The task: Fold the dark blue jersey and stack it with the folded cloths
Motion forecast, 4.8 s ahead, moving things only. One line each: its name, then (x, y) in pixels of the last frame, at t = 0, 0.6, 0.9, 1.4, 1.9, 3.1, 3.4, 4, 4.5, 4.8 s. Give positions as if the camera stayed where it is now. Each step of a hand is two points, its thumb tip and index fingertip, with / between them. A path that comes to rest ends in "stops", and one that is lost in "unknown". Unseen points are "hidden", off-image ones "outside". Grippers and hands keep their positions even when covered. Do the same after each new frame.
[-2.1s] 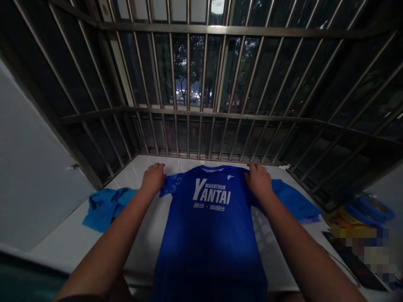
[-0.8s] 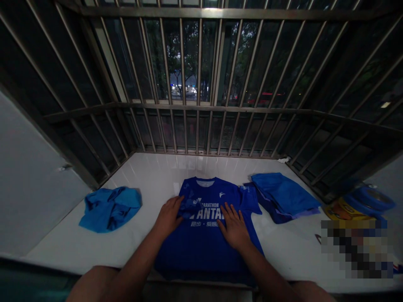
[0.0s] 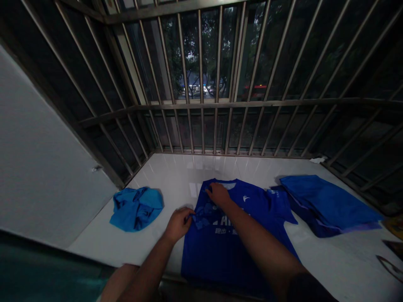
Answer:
dark blue marathon jersey: (230, 242) (226, 239) (227, 238) (226, 238) (223, 236) (225, 235) (227, 233) (227, 252) (227, 249) (227, 235)
left hand: (190, 218)/(196, 215) (193, 219)/(197, 222) (192, 211)/(193, 220) (187, 208)/(186, 216) (188, 209)/(187, 216) (199, 183)/(196, 184) (194, 183)/(190, 184) (191, 225)/(193, 217) (193, 210)/(192, 212) (199, 182)/(196, 184)
right hand: (208, 190)/(211, 188) (198, 183)/(200, 181) (216, 197)/(216, 191) (277, 209)/(283, 210) (255, 236)/(250, 228) unknown

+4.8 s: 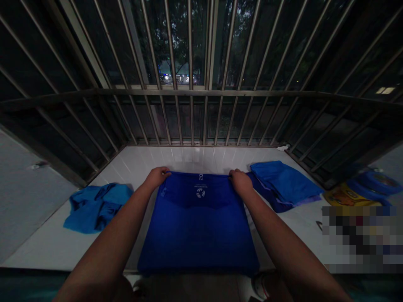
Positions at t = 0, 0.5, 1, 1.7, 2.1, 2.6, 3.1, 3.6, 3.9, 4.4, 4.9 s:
dark blue marathon jersey: (199, 221) (200, 212) (199, 220) (215, 221) (211, 232) (207, 238) (210, 228) (204, 239) (206, 231) (201, 215) (200, 216)
left hand: (172, 174)/(170, 175) (159, 195)/(159, 192) (151, 246)/(155, 238) (184, 261)/(188, 246) (161, 268)/(177, 259) (154, 274)/(167, 266) (165, 221)/(164, 225) (150, 263)/(155, 261) (166, 198)/(162, 199) (178, 218)/(179, 210) (145, 278)/(160, 260)
right hand: (230, 178)/(230, 177) (243, 197)/(237, 194) (241, 239)/(249, 238) (259, 208)/(261, 204) (259, 239)/(258, 226) (257, 256)/(252, 257) (248, 208)/(246, 211) (249, 232)/(247, 238) (240, 187)/(239, 191) (229, 218)/(226, 207) (270, 268)/(256, 259)

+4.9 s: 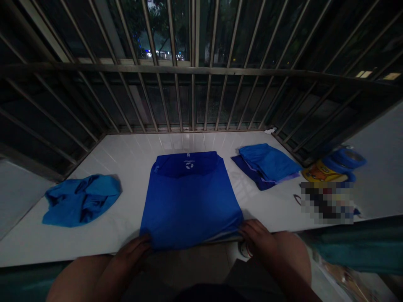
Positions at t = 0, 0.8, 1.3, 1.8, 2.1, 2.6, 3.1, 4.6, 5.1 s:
dark blue marathon jersey: (191, 200) (191, 200) (192, 201) (194, 190) (194, 196) (195, 197) (196, 188) (199, 191) (207, 204)
left hand: (139, 259)/(153, 241) (148, 190)/(153, 190) (165, 160)/(160, 158) (155, 161)/(153, 161) (155, 192)/(158, 191) (164, 171)/(165, 165) (154, 175)/(153, 175) (165, 187)/(163, 186) (162, 231)/(168, 221)
right hand: (253, 237)/(242, 231) (230, 175)/(230, 178) (212, 155)/(213, 153) (223, 150)/(221, 148) (229, 184)/(224, 181) (220, 166)/(217, 158) (229, 166)/(226, 164) (234, 187)/(231, 180) (252, 201)/(254, 197)

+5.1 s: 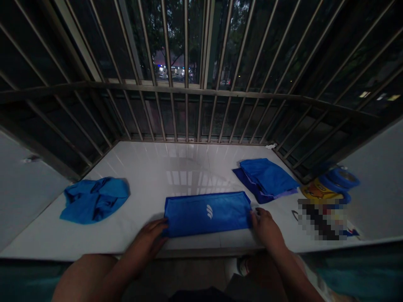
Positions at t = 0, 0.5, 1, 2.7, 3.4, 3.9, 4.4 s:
dark blue marathon jersey: (207, 213) (205, 212) (189, 215) (309, 152) (268, 174) stops
light blue shirt: (95, 200) (95, 200) (95, 200) (95, 200) (95, 200) (109, 196) (191, 229)
left hand: (164, 236)/(170, 227) (164, 195)/(166, 197) (172, 201)/(168, 206) (176, 227)/(179, 219) (168, 222)/(173, 215) (129, 204)/(127, 195) (200, 261)/(207, 253)
right hand: (250, 214)/(253, 210) (239, 194)/(242, 196) (167, 223)/(164, 222) (299, 145)/(311, 146) (240, 209)/(241, 201) (236, 219)/(237, 211) (207, 232)/(210, 210)

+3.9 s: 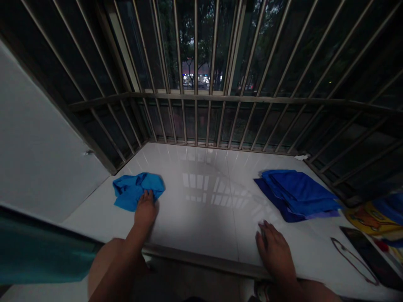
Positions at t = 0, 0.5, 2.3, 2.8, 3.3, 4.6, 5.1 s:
light blue shirt: (138, 190) (208, 234) (214, 196) (214, 196) (214, 196) (202, 268) (189, 261)
left hand: (153, 200)/(152, 191) (216, 270)/(224, 263) (146, 245)/(159, 237) unknown
right hand: (257, 234)/(258, 225) (225, 241)/(229, 218) (255, 269)/(247, 245) unknown

